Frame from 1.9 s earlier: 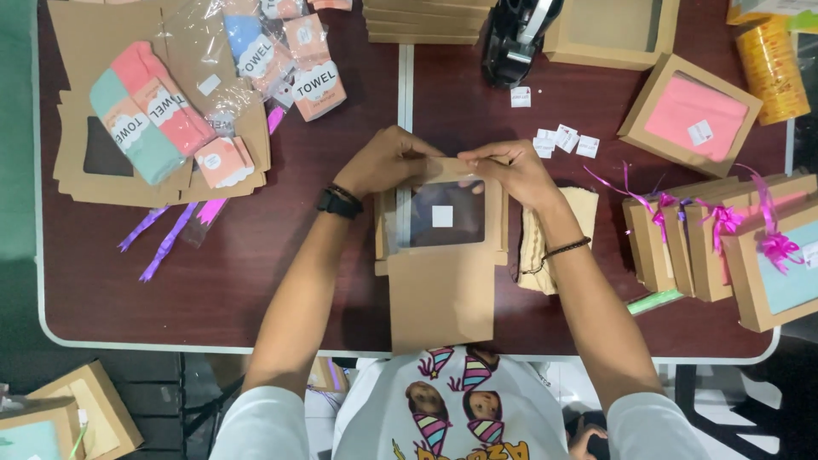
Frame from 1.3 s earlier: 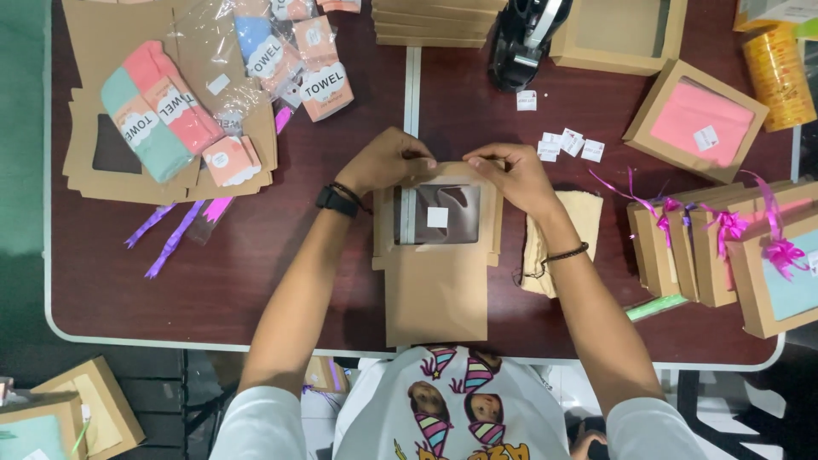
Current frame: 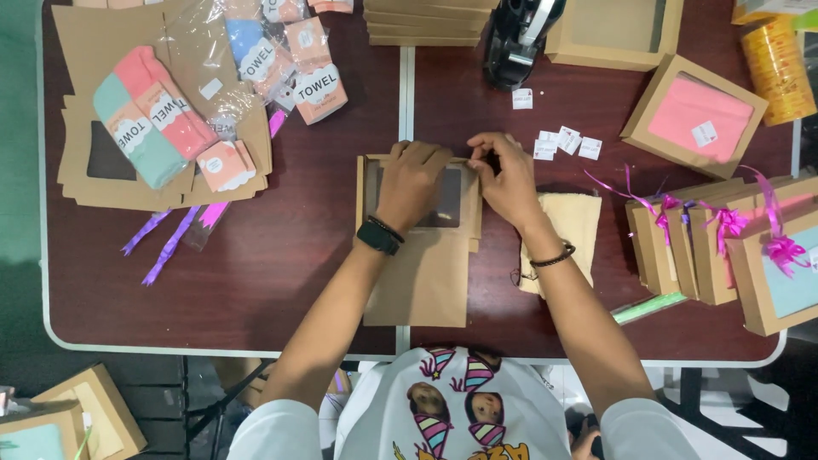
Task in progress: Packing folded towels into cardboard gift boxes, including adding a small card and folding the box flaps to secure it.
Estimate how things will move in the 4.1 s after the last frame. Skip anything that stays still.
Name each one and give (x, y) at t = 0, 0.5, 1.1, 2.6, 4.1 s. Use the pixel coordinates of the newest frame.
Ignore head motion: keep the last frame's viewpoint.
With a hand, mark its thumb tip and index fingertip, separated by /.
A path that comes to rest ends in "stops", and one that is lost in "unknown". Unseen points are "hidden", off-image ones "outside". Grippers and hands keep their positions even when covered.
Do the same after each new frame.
kraft cardboard gift box with clear window: (417, 239) (409, 237) (415, 241) (434, 247) (429, 244)
left hand: (441, 158)/(451, 157) (463, 156)/(460, 156) (459, 162)/(457, 159) stops
right hand: (472, 160)/(471, 145) (473, 164)/(475, 134) (480, 168)/(471, 143) (471, 167)/(478, 136) (479, 180)/(473, 145)

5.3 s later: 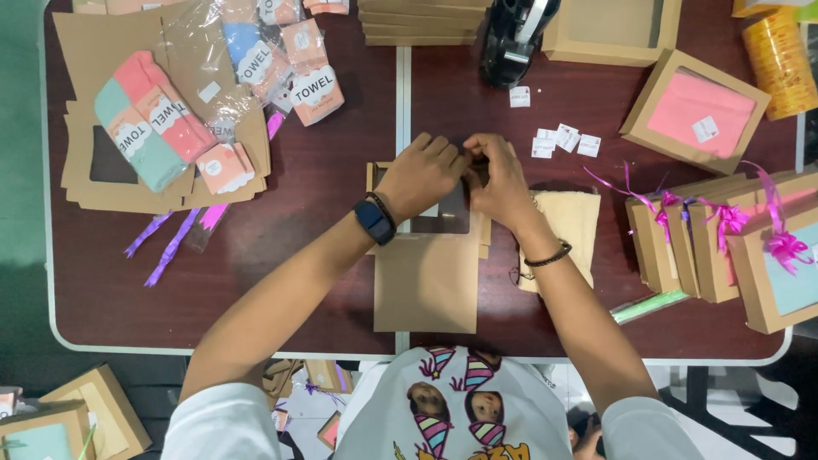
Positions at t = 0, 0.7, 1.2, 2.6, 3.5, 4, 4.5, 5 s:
left hand: (449, 163)/(454, 164) (396, 144)/(387, 129) (400, 176)/(403, 161) (452, 160)/(452, 165) (450, 165)/(447, 163) (447, 164)/(450, 166) (449, 165)/(450, 171) (442, 170)/(444, 166)

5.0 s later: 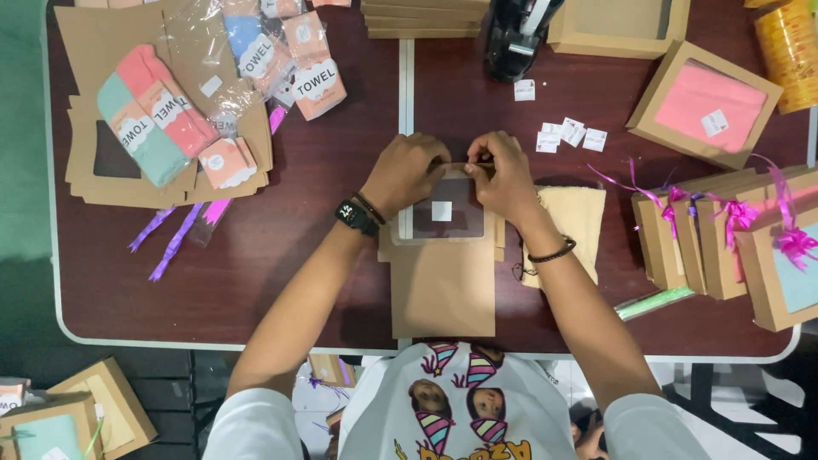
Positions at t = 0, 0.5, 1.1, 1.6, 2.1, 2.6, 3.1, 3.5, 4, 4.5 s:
kraft cardboard gift box with clear window: (442, 247) (441, 245) (442, 245) (444, 246) (442, 246) (435, 241) (431, 238) (427, 237) (434, 243) (433, 243)

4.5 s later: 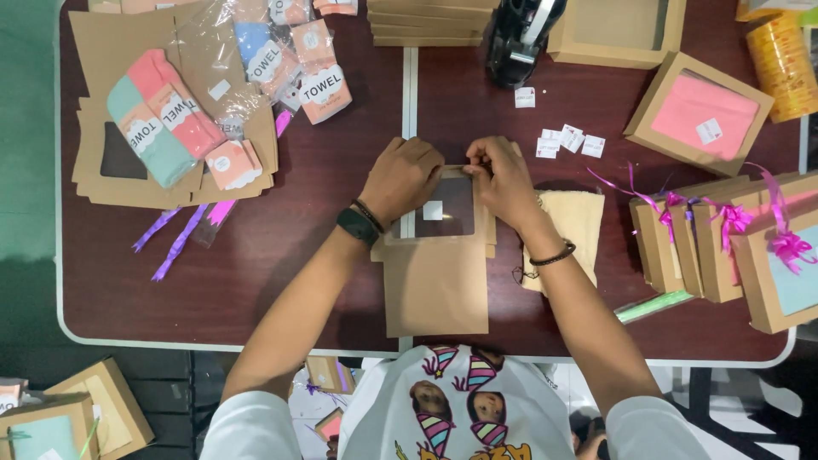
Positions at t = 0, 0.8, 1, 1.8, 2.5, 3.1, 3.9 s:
kraft cardboard gift box with clear window: (435, 245) (456, 248) (456, 250) (450, 254) (455, 255) stops
left hand: (442, 165)/(438, 162) (436, 173)/(430, 169) (436, 171)/(433, 169) (422, 174)/(422, 170) (416, 180)/(417, 176) stops
right hand: (471, 166)/(470, 156) (471, 168)/(462, 160) (459, 170)/(448, 154) (450, 170)/(440, 170) (444, 175)/(429, 173) (441, 173)/(428, 174) (433, 178)/(428, 178)

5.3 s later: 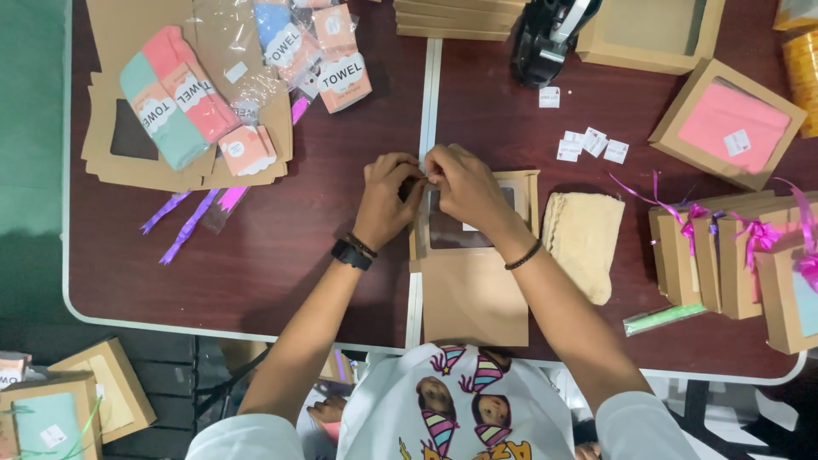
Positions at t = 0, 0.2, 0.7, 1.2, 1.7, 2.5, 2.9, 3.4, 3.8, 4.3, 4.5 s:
kraft cardboard gift box with clear window: (474, 256) (474, 256) (473, 256) (475, 256) (476, 255) (477, 256) (471, 251) (459, 246) (455, 243) (458, 237) (461, 237)
left hand: (424, 181)/(422, 181) (422, 181)/(419, 180) (420, 183)/(416, 183) (420, 184)/(417, 181) (414, 189)/(418, 180) (427, 177)/(431, 179) (431, 175)/(434, 174) (413, 172)/(411, 156) (402, 168)/(398, 157) stops
right hand: (432, 175)/(430, 175) (430, 177)/(427, 170) (427, 176)/(428, 175) (427, 172)/(420, 173) (425, 173)/(416, 171) (463, 178)/(465, 176) (473, 177)/(475, 174) (501, 180)/(504, 155) (511, 170)/(514, 150) (508, 164)/(511, 160) (505, 164)/(505, 162)

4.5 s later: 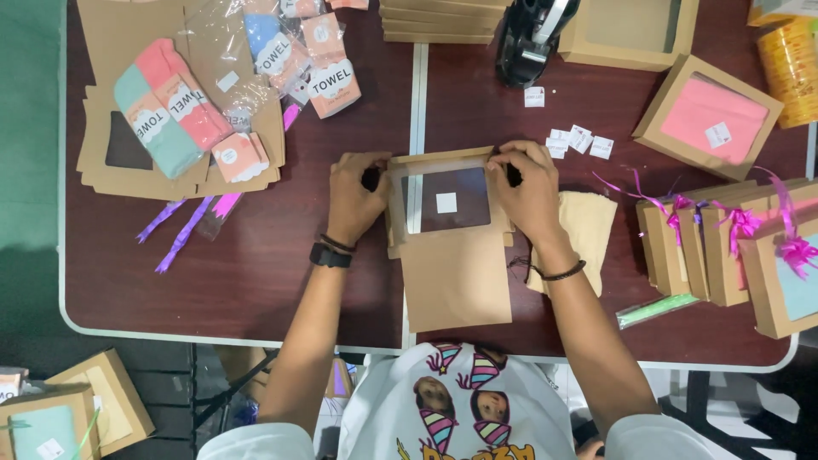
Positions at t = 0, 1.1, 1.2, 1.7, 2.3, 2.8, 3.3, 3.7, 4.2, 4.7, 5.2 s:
kraft cardboard gift box with clear window: (452, 236) (450, 250) (450, 248) (444, 245) (438, 196) (445, 201) (482, 184) (488, 185) (481, 180) stops
folded pale yellow towel: (573, 243) (573, 243) (573, 243) (573, 243) (573, 243) (567, 226) (471, 183) (459, 178) (490, 166) stops
left hand: (388, 174)/(391, 158) (399, 176)/(394, 166) (397, 177)/(394, 161) (388, 171)/(398, 156) (344, 163)/(346, 154) (350, 218)/(348, 222) (424, 231)/(418, 242) (408, 168)/(419, 142) (408, 195)/(404, 177) stops
right hand: (493, 163)/(493, 162) (494, 167)/(495, 162) (486, 168)/(492, 155) (481, 164)/(481, 155) (539, 180)/(557, 148) (556, 218)/(573, 169) (455, 190)/(448, 125) (451, 210)/(454, 159) (502, 170)/(510, 130) (501, 177)/(498, 137) (514, 173)/(512, 137)

